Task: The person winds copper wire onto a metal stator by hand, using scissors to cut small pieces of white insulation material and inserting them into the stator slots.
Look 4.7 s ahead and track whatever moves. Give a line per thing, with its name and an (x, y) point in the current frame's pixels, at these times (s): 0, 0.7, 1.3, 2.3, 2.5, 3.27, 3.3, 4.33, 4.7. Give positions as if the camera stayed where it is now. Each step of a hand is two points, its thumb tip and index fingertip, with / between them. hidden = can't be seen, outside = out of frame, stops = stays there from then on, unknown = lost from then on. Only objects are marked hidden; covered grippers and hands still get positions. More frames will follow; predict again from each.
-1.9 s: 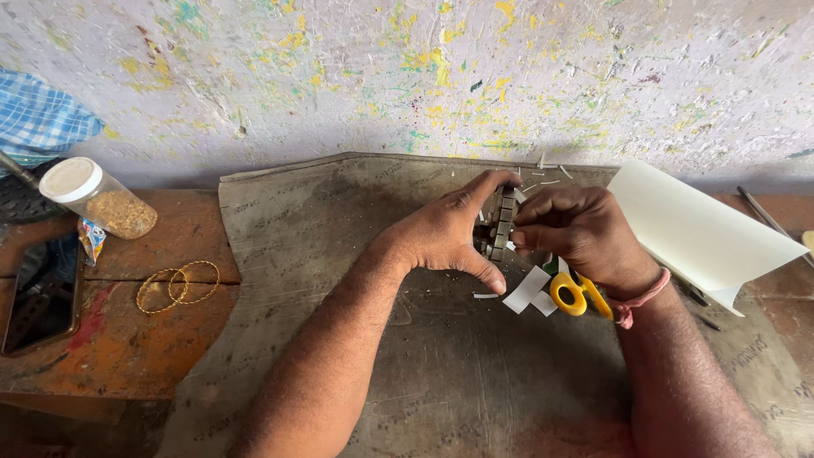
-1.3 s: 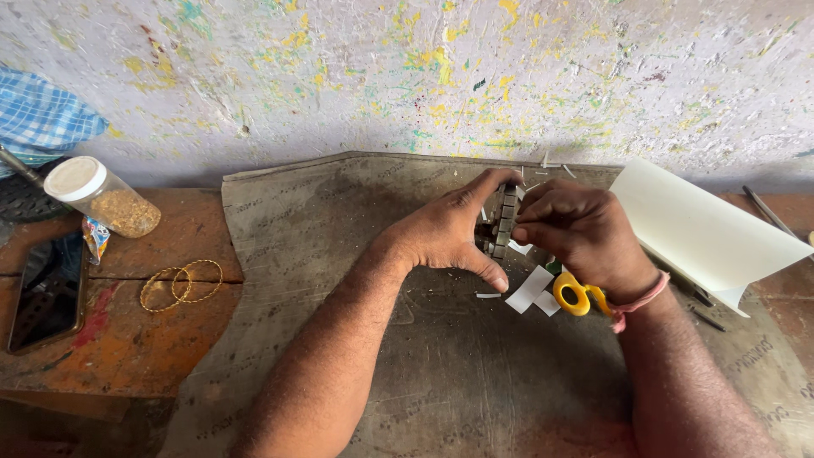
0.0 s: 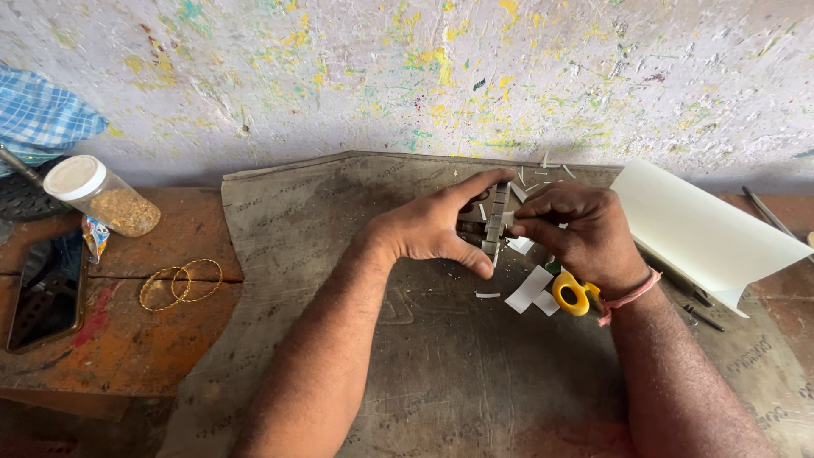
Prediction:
left hand: (490, 280)/(514, 171) (487, 271)/(513, 172) (489, 272)/(514, 170) (489, 260)/(499, 133) (484, 245)/(490, 195) (499, 237)/(502, 209) stops
right hand: (518, 229)/(520, 216) (515, 226)/(516, 221) (513, 225)/(516, 224) (514, 236)/(505, 194) (515, 226)/(509, 189) (518, 224)/(515, 191) (518, 225)/(514, 192) (525, 212)/(511, 184) (529, 203)/(512, 185)

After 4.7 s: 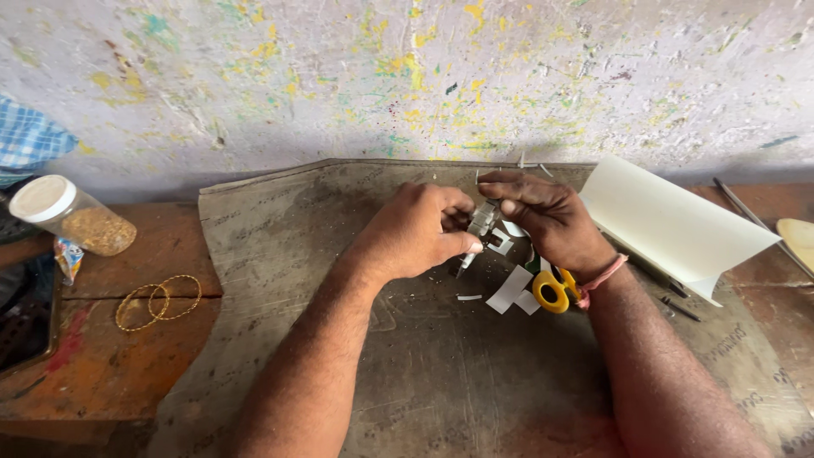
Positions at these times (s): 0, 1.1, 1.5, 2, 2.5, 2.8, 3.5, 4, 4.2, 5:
round slotted metal stator: (477, 232) (478, 226) (476, 219) (478, 212) (475, 210) (471, 212) (472, 210) (472, 210) (473, 212) (468, 218)
left hand: (475, 244)/(470, 215) (475, 236)/(464, 224) (479, 232)/(467, 213) (488, 212)/(470, 205) (486, 211)/(469, 197) (477, 211)/(462, 190) (466, 208)/(461, 203) (463, 205)/(452, 205) (462, 203)/(450, 204) (449, 206)/(450, 177)
right hand: (501, 208)/(484, 191) (491, 209)/(481, 190) (490, 206)/(485, 187) (497, 203)/(483, 186) (493, 197)/(480, 179) (494, 197)/(480, 176) (490, 198)/(476, 178) (485, 203)/(473, 181) (484, 203)/(472, 180) (495, 210)/(477, 167)

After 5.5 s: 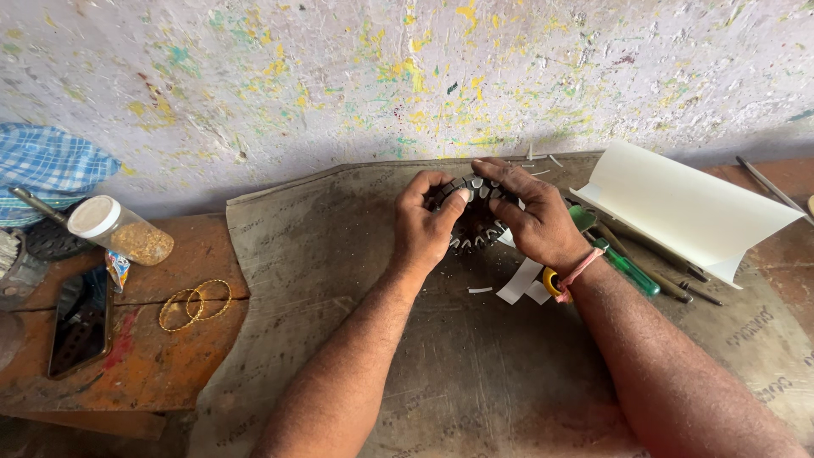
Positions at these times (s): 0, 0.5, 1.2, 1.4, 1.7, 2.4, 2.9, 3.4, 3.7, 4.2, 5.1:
left hand: (465, 194)/(456, 189) (469, 189)/(455, 193) (451, 192)/(449, 182) (457, 194)/(450, 187) (452, 195)/(447, 192) (456, 195)/(450, 190) (442, 185)/(443, 182) (471, 204)/(469, 186) (480, 205)/(476, 191) (483, 208)/(480, 194) (466, 195)/(466, 187)
right hand: (494, 206)/(476, 166) (500, 214)/(475, 165) (502, 219)/(476, 166) (501, 218)/(475, 168) (497, 215)/(473, 169) (491, 212)/(476, 165) (487, 207)/(467, 176) (503, 205)/(494, 174) (504, 210)/(493, 175) (499, 212)/(492, 180) (502, 210)/(478, 189)

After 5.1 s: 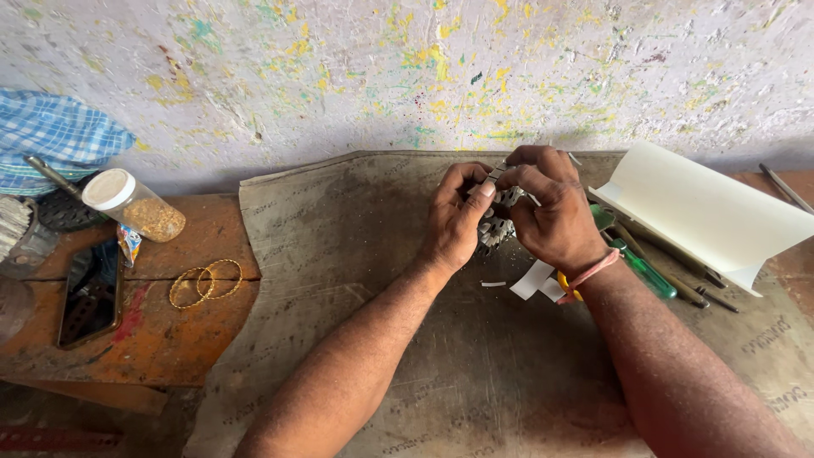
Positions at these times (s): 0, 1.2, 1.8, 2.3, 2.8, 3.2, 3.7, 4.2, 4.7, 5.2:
round slotted metal stator: (496, 210) (479, 203) (487, 203) stops
small square white insulation piece: (552, 290) (552, 290) (552, 290) (552, 290) (552, 290) (552, 290) (558, 293) (559, 293) (549, 322) (536, 321)
rectangular white insulation strip: (532, 280) (532, 280) (532, 280) (534, 279) (601, 233) stops
left hand: (489, 187)/(488, 179) (407, 153)/(415, 157) (416, 153)/(417, 158) (423, 157)/(422, 166) (426, 159)/(423, 165) (410, 153)/(409, 148) (548, 289)/(565, 272) (552, 297)/(558, 270) (544, 316)/(542, 304) (534, 313)/(528, 297)
right hand: (525, 204)/(502, 182) (500, 215)/(505, 193) (534, 246)/(552, 231) (544, 279)/(543, 257) (609, 238)/(633, 216) (583, 292)/(593, 274) (609, 288)/(612, 279) (607, 291)/(609, 283) (585, 309)/(590, 289) (548, 331)/(539, 310)

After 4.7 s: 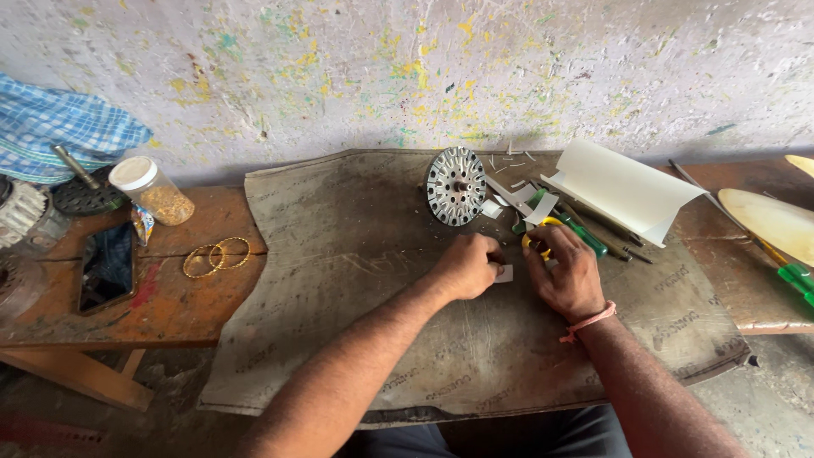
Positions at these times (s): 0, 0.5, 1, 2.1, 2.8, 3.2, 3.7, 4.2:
yellow-handled scissors: (529, 221) (529, 221) (529, 221) (529, 221) (529, 221) (521, 229) (519, 220) (555, 198)
rectangular white insulation strip: (542, 209) (542, 209) (542, 209) (542, 209) (542, 203) (535, 199) (525, 195) (514, 190)
left hand: (500, 267)/(499, 259) (492, 267)/(487, 256) (490, 267)/(485, 259) (483, 268)/(484, 270) (478, 278)/(488, 272) (480, 280)/(487, 273) (483, 279)/(488, 272) (488, 275)/(490, 269)
right hand: (529, 252)/(532, 236) (503, 275)/(496, 258) (504, 270)/(497, 258) (506, 274)/(501, 266) (522, 205)/(520, 193) (493, 188)/(496, 185) (495, 185)/(505, 183) (539, 139)/(544, 134)

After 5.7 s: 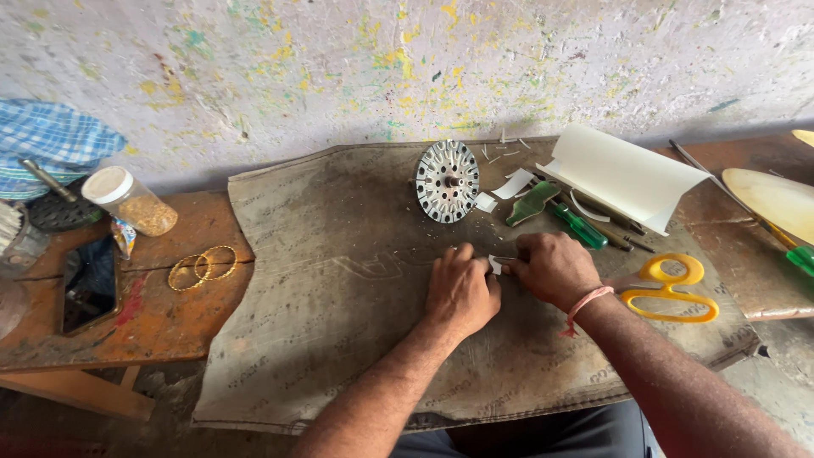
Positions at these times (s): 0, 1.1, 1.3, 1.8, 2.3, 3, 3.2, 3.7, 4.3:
yellow-handled scissors: (632, 280) (624, 253) (619, 255) (621, 253) (654, 271) (622, 290) (620, 291) (629, 301) (617, 289)
left hand: (494, 280)/(488, 273) (494, 290)/(487, 280) (495, 290)/(488, 277) (494, 289)/(489, 279) (504, 267)/(483, 262) (473, 277)/(490, 234) (472, 275)/(484, 240) (470, 278)/(485, 246) (492, 266)/(486, 248)
right hand: (507, 265)/(525, 262) (515, 255)/(519, 250) (511, 256)/(521, 248) (514, 252)/(515, 247) (528, 240)/(523, 234) (522, 281)/(500, 266) (520, 281)/(499, 265) (523, 295)/(507, 282) (525, 294)/(513, 282)

